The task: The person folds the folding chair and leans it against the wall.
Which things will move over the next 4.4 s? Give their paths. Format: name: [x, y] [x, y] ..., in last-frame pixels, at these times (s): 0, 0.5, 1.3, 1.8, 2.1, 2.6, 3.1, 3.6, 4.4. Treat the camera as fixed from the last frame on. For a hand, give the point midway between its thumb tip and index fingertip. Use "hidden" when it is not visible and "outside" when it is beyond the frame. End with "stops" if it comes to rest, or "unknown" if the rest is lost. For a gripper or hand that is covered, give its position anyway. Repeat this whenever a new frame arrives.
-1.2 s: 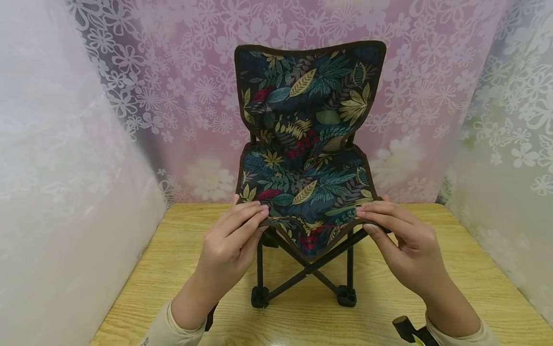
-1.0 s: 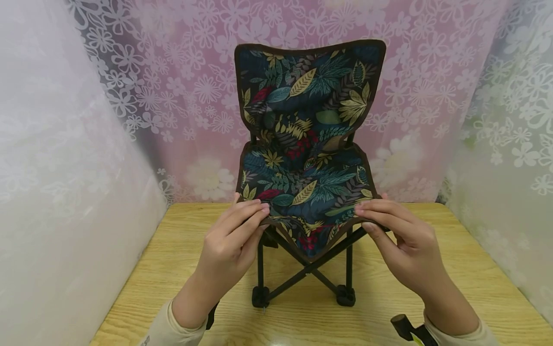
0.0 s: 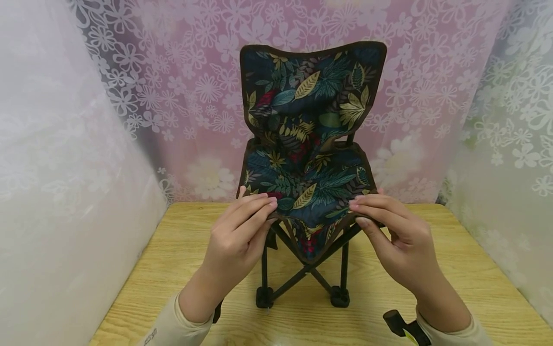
left hand: [281, 211] [282, 206] [281, 206] [281, 206] [280, 206] [282, 205] [284, 202] [287, 196] [298, 191]
right hand: [360, 214] [355, 209] [357, 210] [357, 210] [357, 210] [356, 209] [351, 208] [344, 203] [335, 196]

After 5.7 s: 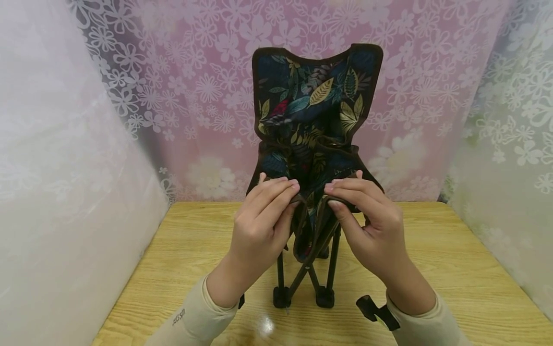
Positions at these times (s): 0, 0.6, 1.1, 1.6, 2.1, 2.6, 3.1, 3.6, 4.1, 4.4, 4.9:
left hand: [305, 193] [307, 190] [309, 188] [306, 191] [300, 193] [297, 196] [292, 201] [292, 200] [296, 193] [297, 191] [298, 187]
right hand: [335, 198] [328, 194] [324, 191] [333, 191] [338, 196] [344, 198] [349, 203] [348, 202] [340, 197] [335, 194] [329, 190]

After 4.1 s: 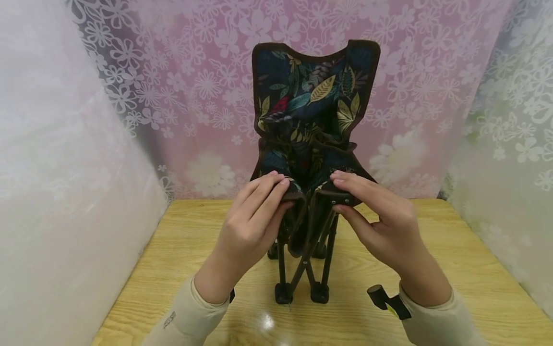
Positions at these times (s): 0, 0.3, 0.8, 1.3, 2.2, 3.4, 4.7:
right hand: [340, 198] [335, 194] [329, 190] [327, 189] [326, 189] [328, 189] [335, 191]

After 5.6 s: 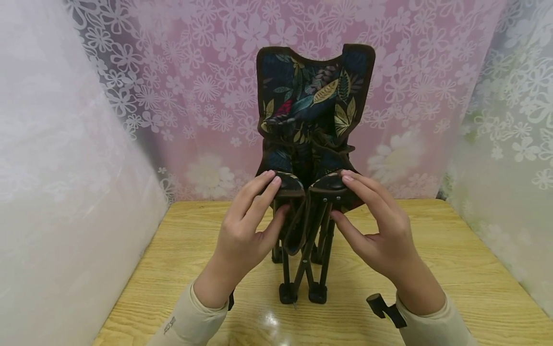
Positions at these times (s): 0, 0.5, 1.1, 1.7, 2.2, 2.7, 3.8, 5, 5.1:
left hand: [290, 195] [285, 197] [278, 202] [282, 211] [289, 220] [290, 225] [290, 231] [288, 240] [288, 241]
right hand: [343, 195] [352, 200] [351, 211] [347, 218] [340, 223] [338, 226] [337, 235] [334, 242] [334, 242]

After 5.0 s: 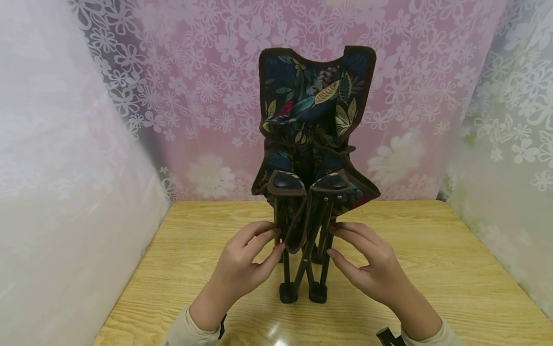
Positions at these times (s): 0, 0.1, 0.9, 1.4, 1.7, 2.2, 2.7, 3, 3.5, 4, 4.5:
left hand: [289, 239] [289, 240] [289, 243] [291, 246] [292, 249] [293, 253] [293, 258] [293, 259] [293, 263] [293, 267] [295, 272]
right hand: [335, 241] [335, 241] [335, 243] [334, 245] [334, 247] [332, 249] [332, 251] [331, 252] [334, 255] [333, 258] [331, 263]

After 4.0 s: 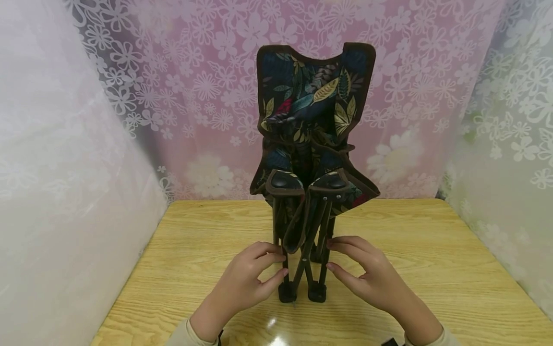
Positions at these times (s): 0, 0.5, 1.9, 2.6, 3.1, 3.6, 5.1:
left hand: [292, 266] [294, 271] [294, 281] [292, 283] [294, 287] [295, 290] [296, 294]
right hand: [333, 257] [330, 262] [326, 276] [324, 282] [322, 289] [324, 292] [320, 295]

